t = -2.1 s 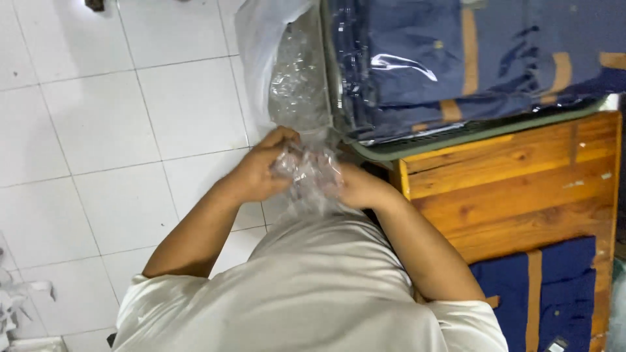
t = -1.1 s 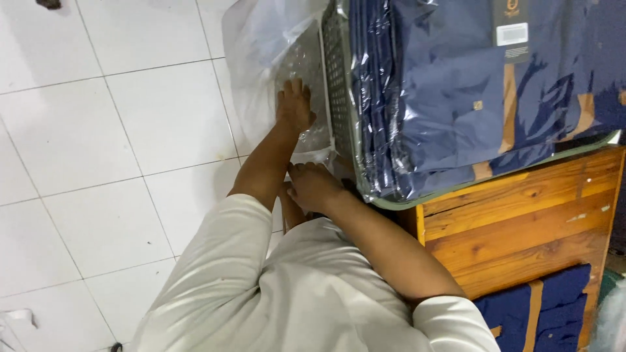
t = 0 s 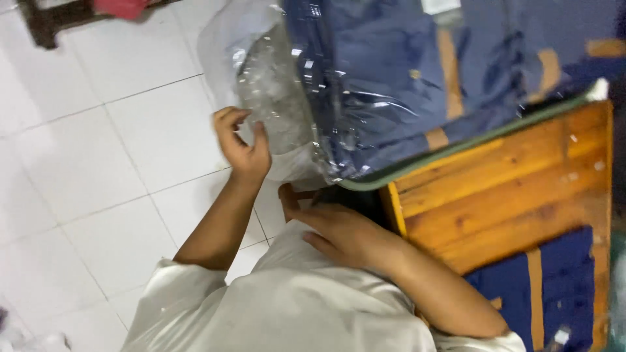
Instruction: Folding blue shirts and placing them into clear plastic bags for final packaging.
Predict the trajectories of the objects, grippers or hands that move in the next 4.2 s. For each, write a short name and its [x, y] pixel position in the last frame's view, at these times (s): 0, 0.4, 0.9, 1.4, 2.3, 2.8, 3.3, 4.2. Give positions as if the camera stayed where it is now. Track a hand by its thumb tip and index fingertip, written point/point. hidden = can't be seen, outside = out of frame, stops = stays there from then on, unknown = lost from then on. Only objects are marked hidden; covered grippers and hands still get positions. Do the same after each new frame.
navy blue shirt with tan trim and hang tag: [538, 293] [538, 293] [538, 293] [538, 293] [538, 293] [545, 300] [540, 311] [543, 310]
left hand: [259, 120]/[250, 114] [454, 284]/[463, 278] [477, 241]/[491, 216] [482, 236]/[500, 216] [528, 324]/[565, 315] [540, 344]/[562, 327] outside outside
right hand: [303, 233]/[287, 210] [525, 344]/[528, 336] outside outside outside outside [540, 346]/[552, 350] outside

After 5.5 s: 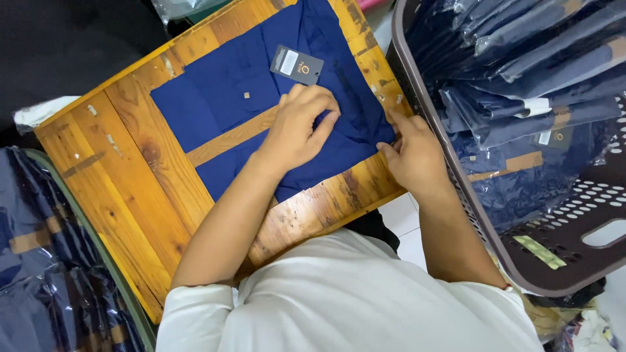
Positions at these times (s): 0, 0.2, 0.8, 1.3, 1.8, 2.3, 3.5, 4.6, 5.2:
navy blue shirt with tan trim and hang tag: [274, 108] [273, 106] [268, 111] [273, 112] [284, 113] [281, 116] [272, 114] [271, 116] [231, 138]
left hand: [337, 112]/[340, 117] [340, 137]/[348, 120] [328, 128]/[328, 105] [311, 70]/[308, 88] [295, 94]/[297, 95] [299, 64]/[296, 76] [246, 111]/[244, 107] [206, 101]/[217, 105] [128, 178]/[114, 159]
right hand: [382, 146]/[391, 113] [386, 135]/[388, 109] [350, 100]/[366, 88] [315, 107]/[320, 73] [305, 126]/[315, 96] [307, 95]/[308, 83] [313, 94]/[301, 75] [201, 199]/[205, 137] [235, 146]/[222, 122]

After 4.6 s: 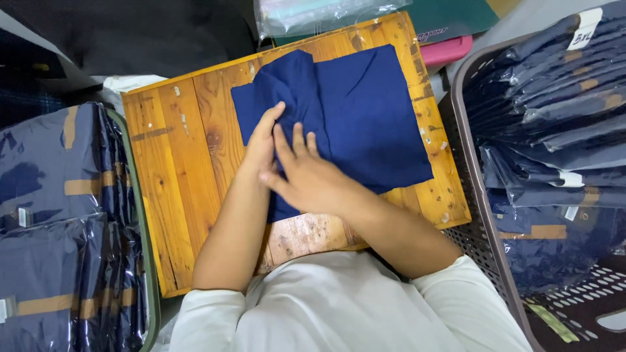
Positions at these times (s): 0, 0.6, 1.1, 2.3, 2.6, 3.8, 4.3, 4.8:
navy blue shirt with tan trim and hang tag: [331, 129] [288, 140] [256, 148] [254, 146] stops
left hand: [283, 101]/[289, 108] [197, 148]/[187, 130] [119, 167]/[103, 151] [136, 232]/[129, 223] [158, 218]/[133, 200] [326, 138]/[319, 135] [389, 151]/[383, 126] [343, 109]/[327, 102]
right hand: [266, 178]/[280, 129] [300, 144]/[297, 120] [301, 158]/[326, 118] [313, 155]/[329, 124] [317, 158]/[331, 124] [352, 151]/[350, 137] [355, 109]/[375, 105] [359, 110]/[354, 110]

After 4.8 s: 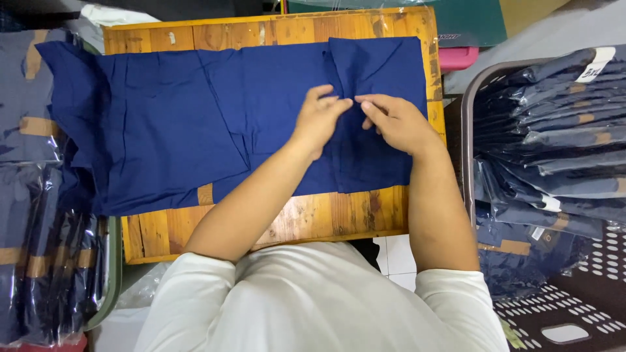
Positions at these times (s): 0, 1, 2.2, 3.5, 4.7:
navy blue shirt with tan trim and hang tag: [245, 122] [250, 122] [238, 126] [232, 126] [229, 128]
left hand: [349, 99]/[332, 89] [360, 101]/[364, 76] [313, 99]/[311, 57] [293, 112]/[278, 74] [293, 155]/[278, 124]
right hand: [367, 103]/[360, 102] [343, 134]/[365, 99] [398, 138]/[412, 104] [403, 183]/[393, 137] [344, 189]/[361, 146]

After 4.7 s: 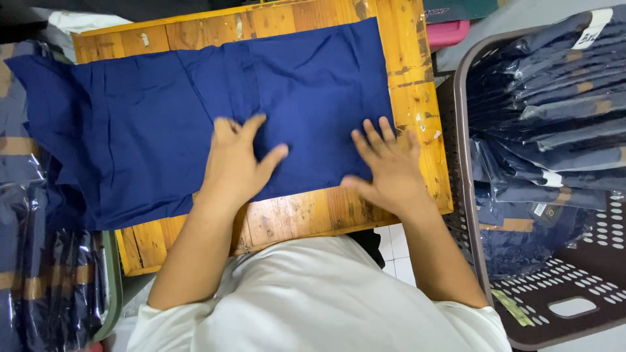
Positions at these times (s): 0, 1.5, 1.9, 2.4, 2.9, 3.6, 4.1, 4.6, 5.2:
navy blue shirt with tan trim and hang tag: [215, 127] [215, 127] [215, 127] [215, 127] [215, 127] [213, 129] [213, 132] [229, 127] [257, 140]
left hand: [283, 151]/[264, 120] [331, 113]/[295, 54] [330, 106]/[302, 59] [324, 110]/[290, 59] [325, 110]/[290, 60] [345, 120]/[321, 68] [354, 135]/[343, 94] [367, 134]/[354, 85] [382, 153]/[382, 96]
right hand: [339, 181]/[353, 135] [347, 99]/[355, 76] [318, 75]/[329, 37] [317, 78]/[327, 39] [344, 103]/[351, 72] [381, 93]/[397, 85] [391, 101]/[412, 75] [400, 104]/[403, 97] [427, 99]/[430, 90]

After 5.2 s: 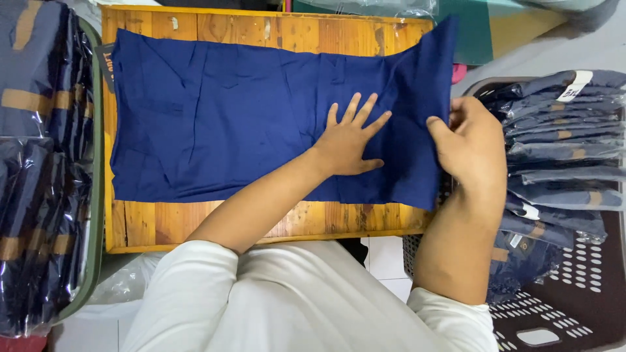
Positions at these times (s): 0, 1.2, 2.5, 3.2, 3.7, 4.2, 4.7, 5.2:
navy blue shirt with tan trim and hang tag: [279, 127] [221, 119] [283, 127] [305, 124] [289, 122] [259, 124] [203, 129] [200, 119]
left hand: [383, 165]/[390, 112] [236, 100]/[244, 106] [436, 124]/[435, 59] [389, 153]/[381, 109] [378, 165]/[369, 124] [360, 161]/[366, 134] [215, 72]/[229, 93] [138, 90]/[136, 102]
right hand: [434, 119]/[437, 112] [234, 108]/[248, 62] [420, 154]/[450, 98] [439, 143]/[454, 116] [431, 140]/[445, 106] [387, 128]/[406, 80] [236, 122]/[243, 52] [160, 144]/[145, 99]

